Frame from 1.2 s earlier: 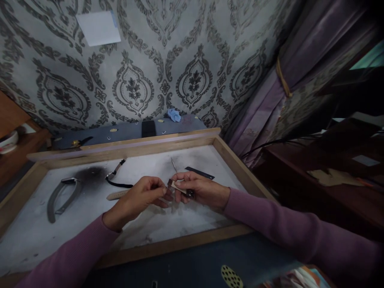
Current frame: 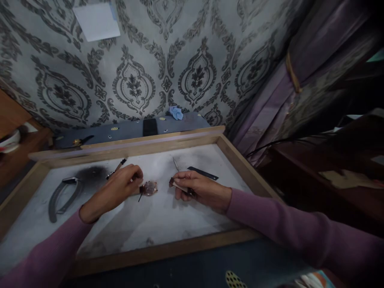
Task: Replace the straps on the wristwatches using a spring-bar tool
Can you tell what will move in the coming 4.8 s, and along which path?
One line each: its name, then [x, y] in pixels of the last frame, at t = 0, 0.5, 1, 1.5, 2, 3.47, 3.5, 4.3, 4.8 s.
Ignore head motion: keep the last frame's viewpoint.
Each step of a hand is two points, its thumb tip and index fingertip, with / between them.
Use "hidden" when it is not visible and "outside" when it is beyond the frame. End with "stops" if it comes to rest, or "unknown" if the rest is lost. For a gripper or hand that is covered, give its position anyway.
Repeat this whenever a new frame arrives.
short beige strap with buckle: [181, 187] [171, 185] [170, 186] [165, 188] [165, 189] [163, 190] [163, 190] [162, 193] [161, 193]
left hand: [144, 179]/[141, 182] [152, 189]/[148, 191] [154, 187]/[153, 191] [157, 193]/[157, 194] [157, 197]/[157, 197] stops
right hand: [171, 180]/[171, 186] [162, 180]/[164, 187] [161, 182]/[162, 189] [160, 186]/[160, 193] [161, 187]/[160, 195] [161, 189]/[160, 196] [160, 189]/[160, 197] [159, 192]/[159, 202] [159, 192]/[162, 201]

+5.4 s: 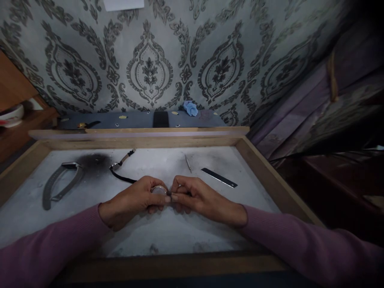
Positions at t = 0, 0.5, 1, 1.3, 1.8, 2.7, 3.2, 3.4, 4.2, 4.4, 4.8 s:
flat black metal blade: [219, 178] [219, 178] [217, 175] [210, 171] [209, 172] [173, 189] [172, 192] [172, 193] [169, 194] [168, 194] [171, 194]
right hand: [170, 198]/[176, 198] [168, 199]/[173, 195] [226, 181]/[218, 177] [224, 176]/[212, 175] [225, 173]/[213, 173] [187, 192]/[181, 197] [187, 196]/[179, 201] [187, 196]/[180, 202] stops

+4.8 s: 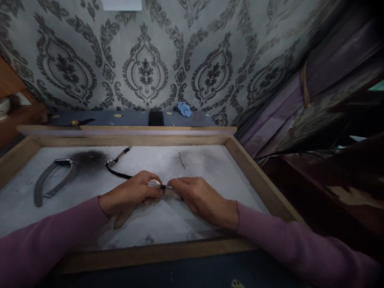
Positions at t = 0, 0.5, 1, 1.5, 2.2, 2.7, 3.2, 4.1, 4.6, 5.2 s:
short beige strap with buckle: [170, 193] [171, 193] [172, 193] [172, 194] [173, 194] [174, 200] [172, 193] [172, 185] stops
long beige leather strap: [123, 218] [123, 218] [124, 218] [126, 219] [127, 219] [127, 217] [129, 213] [131, 212] [130, 211] [128, 211]
flat black metal blade: [167, 187] [167, 185] [167, 186] [166, 187] [165, 188] [169, 190] [175, 178] [182, 174] [181, 172] [182, 171]
right hand: [182, 191]/[176, 197] [179, 190]/[174, 196] [183, 190]/[178, 198] [184, 192]/[176, 199] [183, 192]/[177, 200] [183, 194]/[176, 202] [175, 184]/[176, 186] [171, 184]/[176, 189] [172, 182]/[175, 187] [173, 182]/[178, 186]

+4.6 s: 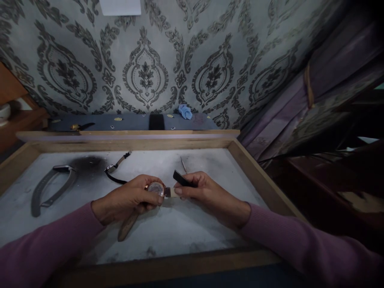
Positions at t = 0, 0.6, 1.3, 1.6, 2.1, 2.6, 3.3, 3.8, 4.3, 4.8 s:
round rose-gold watch case: [156, 190] [156, 190] [156, 187] [155, 187] [156, 189] [157, 186] [157, 187] [153, 191] [156, 183] [156, 182]
short beige strap with buckle: [173, 192] [174, 191] [173, 190] [173, 191] [174, 188] [174, 189] [174, 188] [179, 185] [180, 188] [181, 188]
left hand: [164, 203]/[165, 196] [165, 201]/[163, 198] [169, 195]/[165, 194] [167, 198]/[166, 195] [167, 201]/[165, 196] [170, 198]/[164, 196] [167, 199]/[165, 195] [167, 197]/[164, 199] [176, 188]/[166, 192] [176, 190]/[166, 191]
right hand: [173, 191]/[176, 196] [175, 190]/[180, 195] [172, 189]/[174, 192] [171, 192]/[163, 188] [173, 187]/[166, 182] [173, 189]/[166, 185] [173, 188]/[169, 187] [177, 184]/[171, 181] [176, 186]/[170, 182] [177, 187]/[172, 183]

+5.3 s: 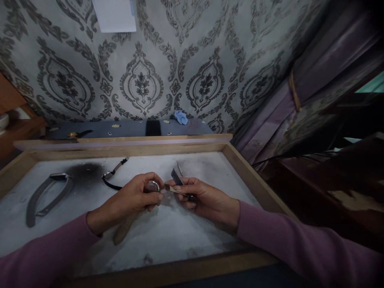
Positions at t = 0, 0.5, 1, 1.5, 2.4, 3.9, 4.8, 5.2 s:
round rose-gold watch case: [152, 187] [159, 189] [153, 186] [153, 183] [150, 176] [105, 168] [99, 192] [146, 204]
short beige strap with buckle: [177, 191] [178, 189] [173, 189] [173, 188] [173, 188] [176, 184] stops
long beige leather strap: [125, 227] [132, 229] [122, 231] [126, 227] [130, 226] [109, 203] stops
small wristwatch with thin black straps: [108, 175] [108, 175] [108, 175] [108, 175] [108, 175] [118, 163] [108, 170] [108, 170]
left hand: [168, 197]/[163, 191] [167, 193]/[162, 196] [162, 186]/[155, 194] [155, 177]/[157, 187] [144, 162]/[158, 175] [112, 166]/[112, 170] [110, 187]/[106, 193] [153, 199]/[145, 203]
right hand: [173, 190]/[168, 185] [173, 188]/[168, 183] [171, 187]/[166, 183] [171, 187]/[165, 185] [170, 185]/[166, 183] [174, 182]/[170, 179] stops

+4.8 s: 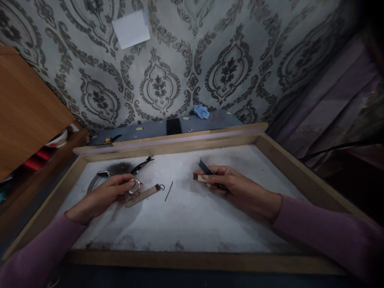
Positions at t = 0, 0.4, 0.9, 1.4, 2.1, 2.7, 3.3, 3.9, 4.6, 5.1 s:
round rose-gold watch case: [134, 186] [173, 198] [178, 188] [178, 188] [178, 189] [179, 189] [179, 188] [179, 188] [178, 186] [177, 185]
short beige strap with buckle: [203, 178] [202, 180] [197, 187] [195, 188] [194, 190] stops
flat black metal blade: [206, 169] [205, 171] [203, 177] [201, 179] [201, 182] stops
left hand: [141, 182]/[138, 188] [180, 194]/[172, 198] [188, 189]/[183, 192] [185, 190]/[180, 196] [184, 190]/[182, 195] [185, 193]/[183, 195] [185, 193]/[183, 194] [184, 193]/[182, 195] [189, 192]/[188, 194] [190, 190]/[184, 200]
right hand: [200, 178]/[195, 174] [199, 179]/[195, 177] [196, 186]/[190, 183] [194, 186]/[189, 185] [192, 188]/[188, 189] [192, 188]/[187, 189] [193, 188]/[184, 187] [194, 189]/[185, 191] [193, 190]/[184, 190] [192, 189]/[189, 185]

